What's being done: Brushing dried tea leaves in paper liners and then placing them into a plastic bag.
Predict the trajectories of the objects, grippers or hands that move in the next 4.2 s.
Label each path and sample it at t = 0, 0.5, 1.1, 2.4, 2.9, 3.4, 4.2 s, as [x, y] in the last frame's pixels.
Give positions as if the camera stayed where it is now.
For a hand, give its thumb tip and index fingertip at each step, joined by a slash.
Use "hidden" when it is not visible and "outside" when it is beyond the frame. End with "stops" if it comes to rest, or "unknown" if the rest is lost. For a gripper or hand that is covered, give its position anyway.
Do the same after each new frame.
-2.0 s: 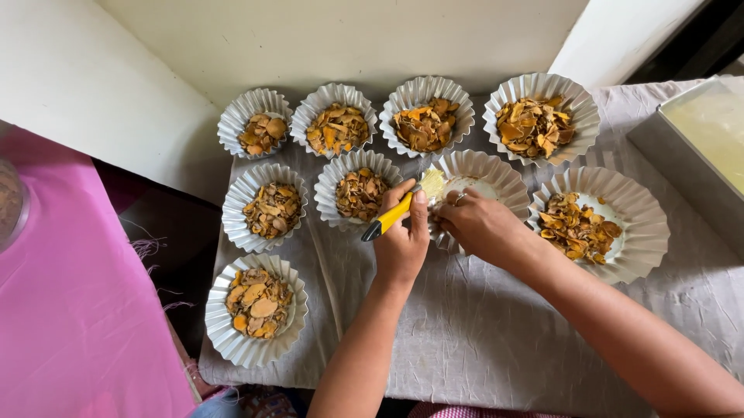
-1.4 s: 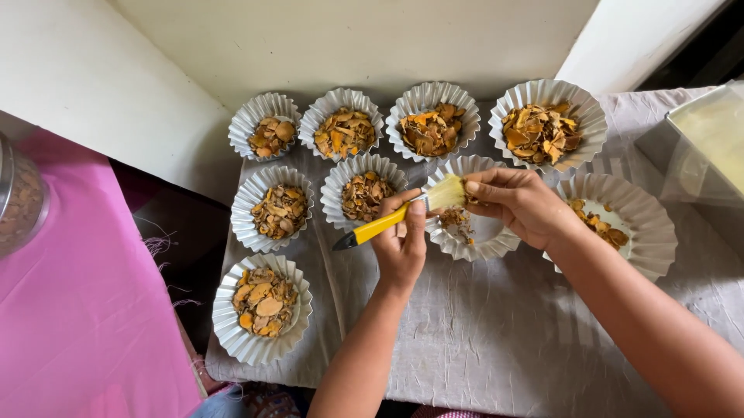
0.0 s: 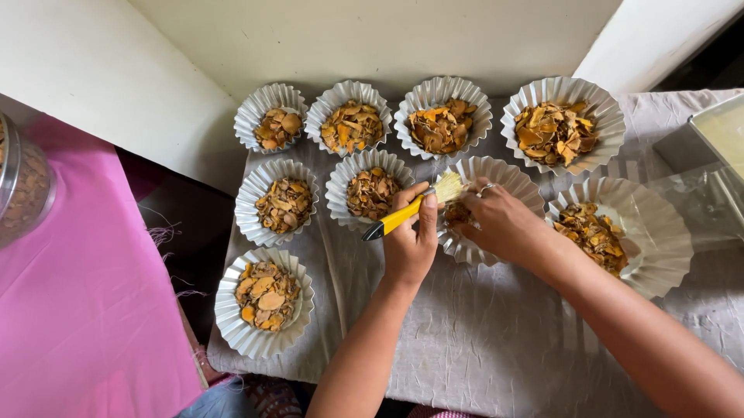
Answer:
right hand: [459, 230]/[462, 205] [477, 198]/[474, 187] [577, 226]/[576, 224] [512, 203]/[509, 196] [501, 268]/[495, 239] [495, 245]/[485, 228] [493, 230]/[495, 199]

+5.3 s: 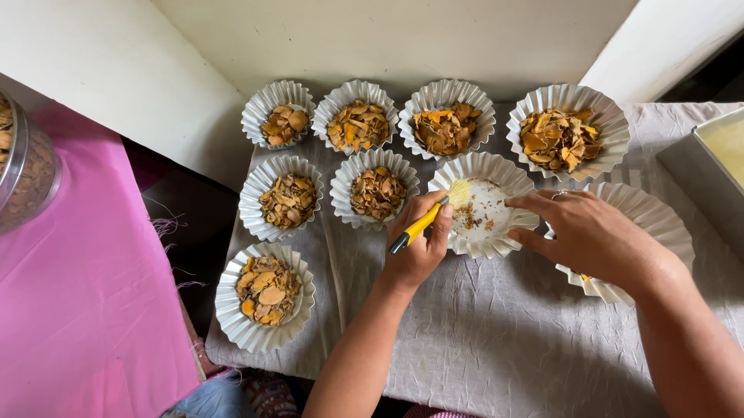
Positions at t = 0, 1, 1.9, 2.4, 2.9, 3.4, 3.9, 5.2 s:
yellow-handled brush: [430, 216] [429, 226] [436, 221] [433, 220] [433, 214] [432, 212] [439, 223] [303, 238]
fluted silver liner with crumbs: [482, 206] [482, 206] [482, 206] [482, 206] [486, 210] [487, 210] [495, 228] [498, 220]
fluted silver liner with dried pieces: [622, 242] [614, 247] [636, 240] [651, 243] stops
left hand: [448, 211]/[443, 194] [446, 218]/[444, 200] [454, 218]/[451, 198] [452, 217]/[448, 196] [448, 206]/[448, 189] [449, 206]/[447, 188] [458, 220]/[454, 196] [311, 231]/[322, 227]
right hand: [509, 237]/[507, 200] [562, 231]/[561, 191] [563, 278]/[567, 215] [538, 253]/[546, 195] [499, 209]/[509, 175] [494, 235]/[505, 179] [503, 264]/[514, 191] [538, 221]/[537, 182]

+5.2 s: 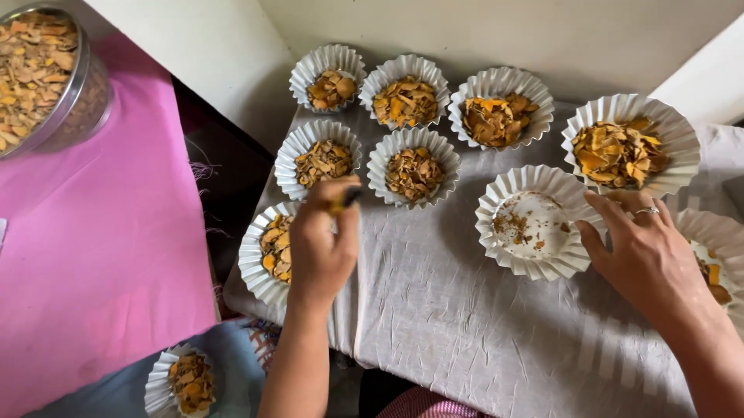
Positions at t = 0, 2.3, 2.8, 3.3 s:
yellow-handled brush: [342, 202] [467, 321] [458, 298] [386, 264]
fluted silver liner with crumbs: [537, 222] [519, 279] [507, 286] [451, 295]
fluted silver liner with dried pieces: [715, 265] hidden hidden [623, 268]
left hand: [352, 196]/[362, 195] [444, 319]/[471, 296] [448, 301]/[444, 296] [390, 271]/[391, 277]

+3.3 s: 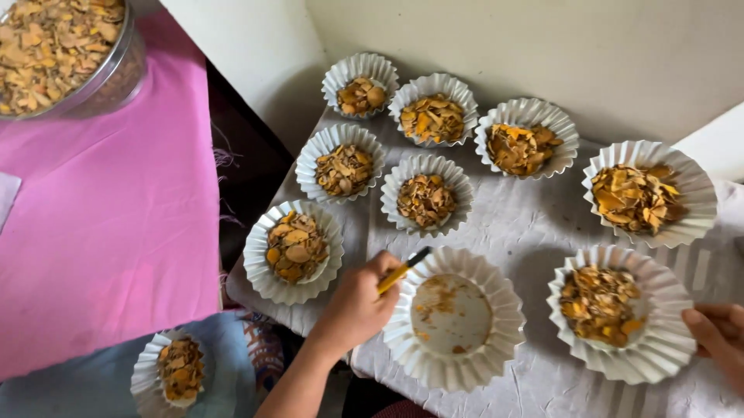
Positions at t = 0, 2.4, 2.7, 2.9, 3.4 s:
yellow-handled brush: [393, 276] hidden [227, 348] [358, 301] [409, 169]
fluted silver liner with dried pieces: [622, 313] [570, 307] [564, 291] [547, 276] [545, 275]
right hand: [688, 315]/[684, 307] [641, 331]/[633, 305] [635, 320]/[630, 291] [623, 317]/[622, 275] [630, 349]/[628, 313]

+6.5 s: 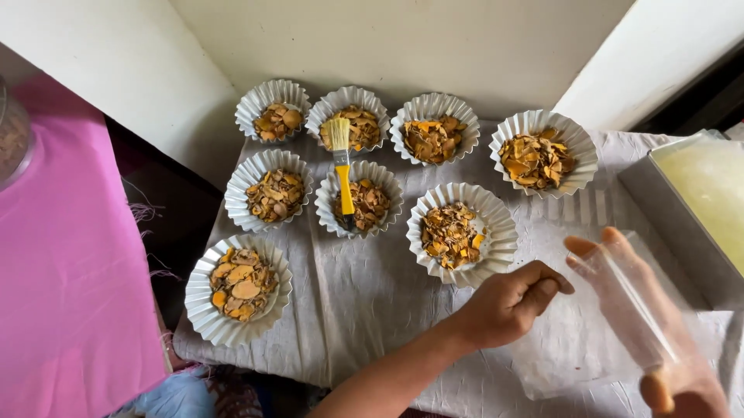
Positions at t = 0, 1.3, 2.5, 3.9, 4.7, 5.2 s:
fluted silver liner with dried pieces: [462, 233] [462, 233] [462, 233] [478, 249] [481, 243] [481, 243]
clear plastic bag: [599, 319] [542, 286] [566, 282] [574, 257] stops
left hand: [550, 288]/[567, 291] [511, 291]/[491, 306] [516, 273]/[526, 256] [462, 257]/[478, 222] [477, 245]/[483, 231] [501, 255]/[505, 237]
right hand: [667, 403]/[607, 233] [538, 325]/[555, 239] [534, 331]/[550, 239] [512, 286]/[536, 206] [509, 286]/[540, 210] [496, 285]/[532, 213]

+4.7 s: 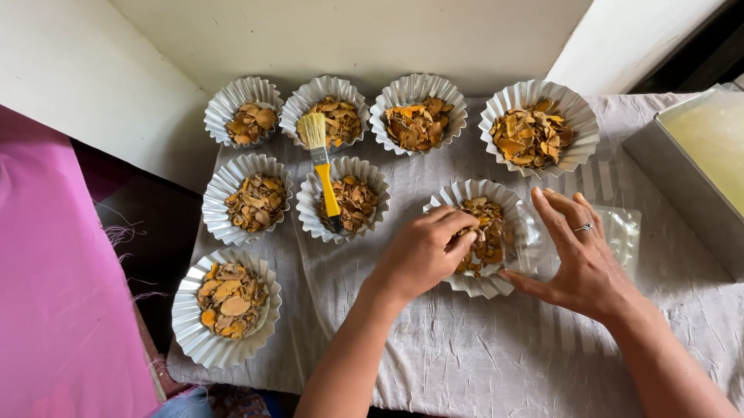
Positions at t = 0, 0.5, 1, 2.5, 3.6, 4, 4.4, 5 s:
handful of dried orange-brown pieces: [479, 236] [482, 237] [485, 229] [495, 236] [486, 231] [499, 234] [518, 238] [584, 252]
left hand: [471, 238]/[476, 223] [495, 248]/[499, 229] [508, 241]/[499, 221] [463, 240]/[484, 221] [498, 247]/[498, 211] [500, 250]/[514, 211] [493, 232]/[509, 211] [473, 248]/[479, 216]
right hand: [509, 278]/[535, 194] [496, 278]/[527, 200] [495, 272]/[527, 196] [521, 277]/[579, 189] [498, 275]/[543, 191] [496, 270]/[540, 193] [506, 278]/[575, 193] [544, 285]/[597, 193]

